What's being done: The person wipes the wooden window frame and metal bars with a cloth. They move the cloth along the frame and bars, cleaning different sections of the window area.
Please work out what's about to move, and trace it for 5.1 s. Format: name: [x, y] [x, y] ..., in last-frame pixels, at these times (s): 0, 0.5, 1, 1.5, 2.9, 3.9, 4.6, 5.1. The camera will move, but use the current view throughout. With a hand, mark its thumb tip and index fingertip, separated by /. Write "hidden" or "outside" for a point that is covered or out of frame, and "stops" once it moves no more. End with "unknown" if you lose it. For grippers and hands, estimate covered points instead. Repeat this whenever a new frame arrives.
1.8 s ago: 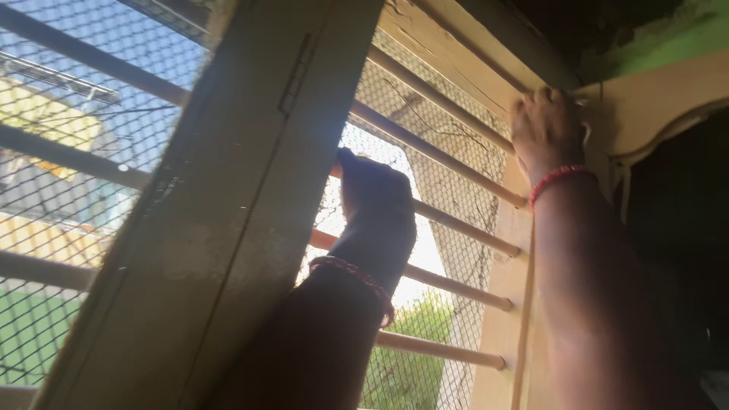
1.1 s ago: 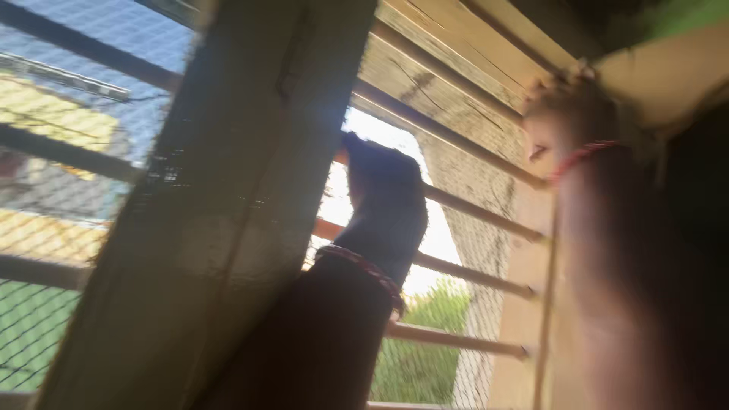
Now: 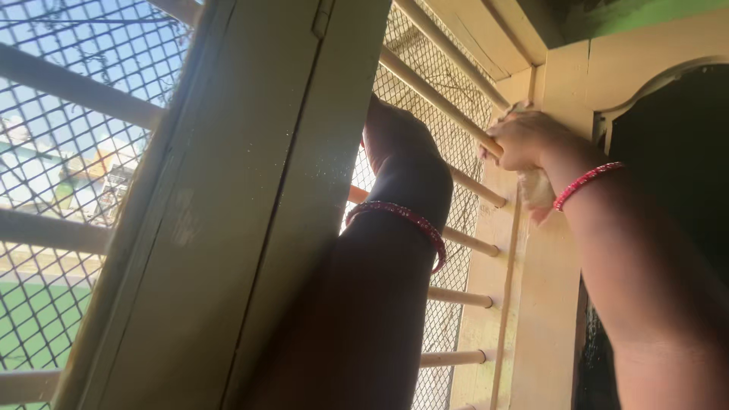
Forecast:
pink and white cloth: [530, 177] [539, 205] [514, 187] [520, 218] [487, 174] [448, 124] outside outside
left hand: [421, 160]/[386, 130] [410, 160]/[386, 129] [418, 160]/[388, 130] [415, 159]/[383, 126] [413, 178]/[393, 154] [439, 169]/[438, 141] [476, 59]/outside [418, 94]/outside
right hand: [498, 159]/[489, 156] [508, 172]/[518, 163] [508, 210]/[508, 183] [484, 199]/[466, 167] [473, 152]/[484, 133] [450, 126]/[460, 120] [430, 41]/outside [396, 25]/[406, 1]

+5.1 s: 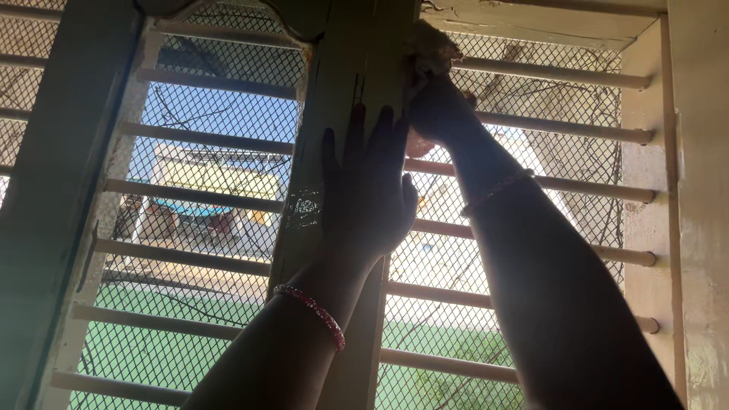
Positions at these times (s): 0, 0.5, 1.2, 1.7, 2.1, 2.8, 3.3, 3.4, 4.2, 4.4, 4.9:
pink and white cloth: [428, 63] [415, 44] outside [604, 33] [577, 56] [579, 72] [426, 54] [423, 102] [426, 113] [431, 108] [427, 149]
left hand: [406, 176]/[394, 113] [402, 174]/[403, 115] [406, 190]/[405, 155] [395, 191]/[389, 161] [402, 195]/[397, 165] [401, 191]/[396, 161] [394, 193]/[388, 139] [397, 190]/[389, 129] [407, 173]/[389, 125] [391, 229]/[390, 172] [384, 244]/[387, 211]
right hand: [412, 105]/[414, 84] [404, 78]/[420, 45] [483, 16]/outside [560, 50]/[585, 14] [582, 41]/[611, 31] [549, 90]/[541, 89] [421, 70]/[411, 60] [416, 81]/[409, 68] [404, 150]/[408, 135] [422, 120]/[430, 116] [415, 160]/[407, 150]

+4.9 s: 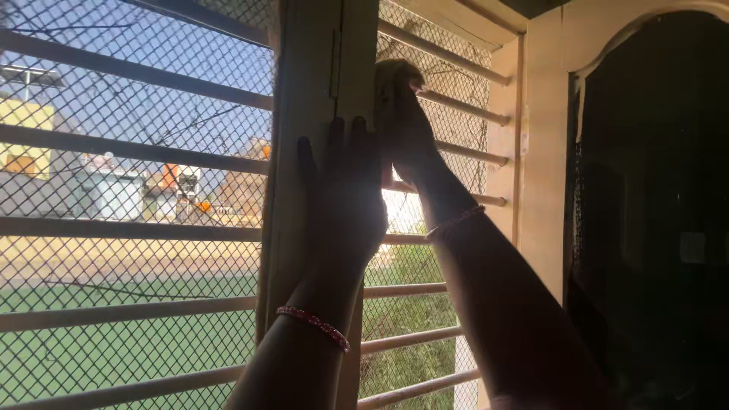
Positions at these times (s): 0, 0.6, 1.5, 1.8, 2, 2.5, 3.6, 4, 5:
pink and white cloth: [394, 85] [401, 89] [399, 142] [395, 160] [381, 156] [448, 158] [482, 143] [476, 130] [492, 117]
left hand: [364, 168]/[370, 136] [394, 166]/[384, 127] [385, 175]/[391, 129] [383, 175]/[388, 126] [376, 175]/[391, 123] [390, 170]/[378, 160] [403, 161]/[399, 156] stops
right hand: [383, 94]/[372, 84] [380, 146]/[401, 103] [398, 152]/[404, 130] [403, 137]/[414, 130] [365, 142]/[376, 118] [447, 144]/[454, 128] [505, 158]/[509, 134] [477, 133]/[481, 81] [486, 164]/[491, 118]

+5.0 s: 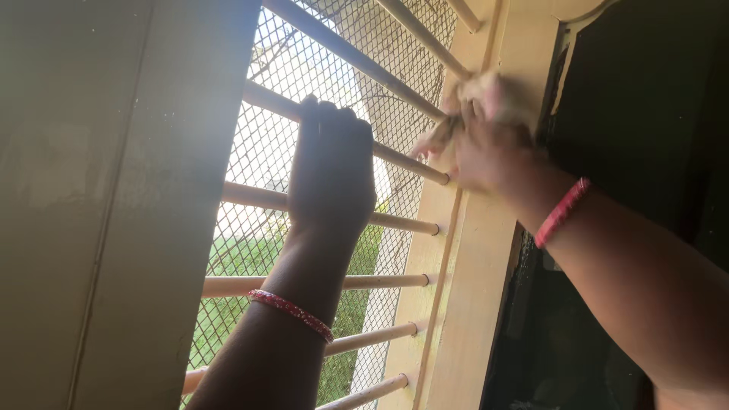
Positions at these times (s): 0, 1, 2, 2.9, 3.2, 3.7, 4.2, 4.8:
pink and white cloth: [467, 108] [451, 128] [454, 193] [432, 160] [419, 168] [408, 191] [460, 204] [326, 27]
left hand: [356, 141]/[348, 136] [354, 131]/[351, 119] [349, 134]/[344, 122] [358, 134]/[354, 128] [360, 135]/[356, 129] [335, 205]/[353, 178] [259, 213]/[268, 102] [295, 227]/[280, 111]
right hand: [449, 166]/[465, 109] [426, 179]/[421, 142] [439, 220]/[442, 204] [423, 189]/[423, 168] [406, 174]/[409, 151] [396, 181]/[417, 153] [399, 158]/[405, 167] [256, 22]/outside

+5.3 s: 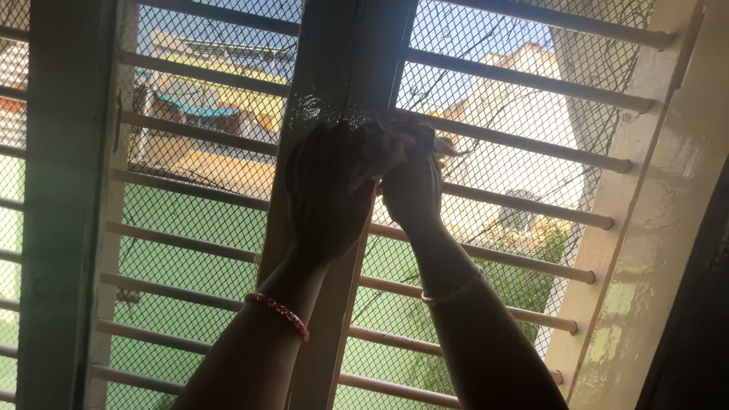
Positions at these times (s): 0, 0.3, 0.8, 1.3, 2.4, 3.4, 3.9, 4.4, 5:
pink and white cloth: [393, 143] [399, 155] [392, 160] [381, 215] [405, 192] [414, 281] [404, 195] [426, 246] [540, 273]
left hand: [381, 166]/[383, 137] [390, 185]/[378, 144] [369, 183]/[378, 148] [371, 176]/[372, 151] [370, 184]/[363, 183] [373, 178]/[365, 180] [385, 176]/[380, 176] [423, 291]/[420, 283] [411, 287]/[400, 285]
right hand: [385, 157]/[388, 137] [370, 171]/[379, 154] [377, 177]/[371, 167] [382, 194]/[388, 173] [375, 235]/[382, 189] [406, 265]/[418, 277] [390, 228]/[401, 233] [398, 245]/[406, 253] [534, 290]/[545, 254]

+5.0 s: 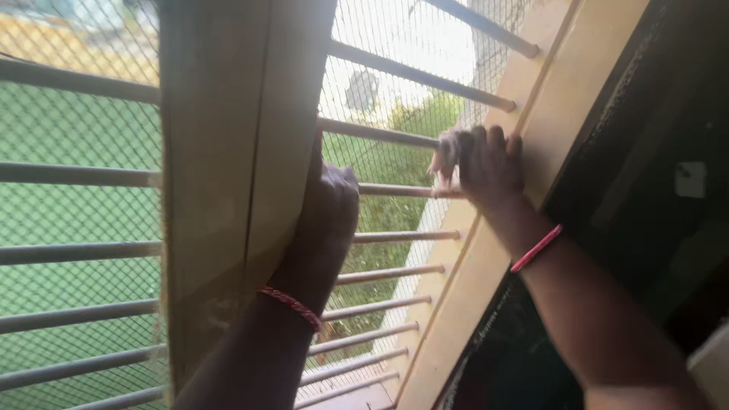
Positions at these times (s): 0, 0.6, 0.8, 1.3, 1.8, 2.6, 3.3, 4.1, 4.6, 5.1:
pink and white cloth: [450, 157] [462, 210] [518, 108] [464, 140] [473, 140] [498, 127] [454, 181] [475, 172] [444, 220] [443, 213]
right hand: [443, 173]/[455, 140] [475, 236]/[471, 199] [482, 139]/[513, 88] [461, 183]/[462, 119] [470, 187]/[474, 128] [482, 163]/[503, 90] [446, 216]/[457, 170] [478, 165]/[496, 131] [442, 253]/[441, 205] [439, 245]/[444, 209]

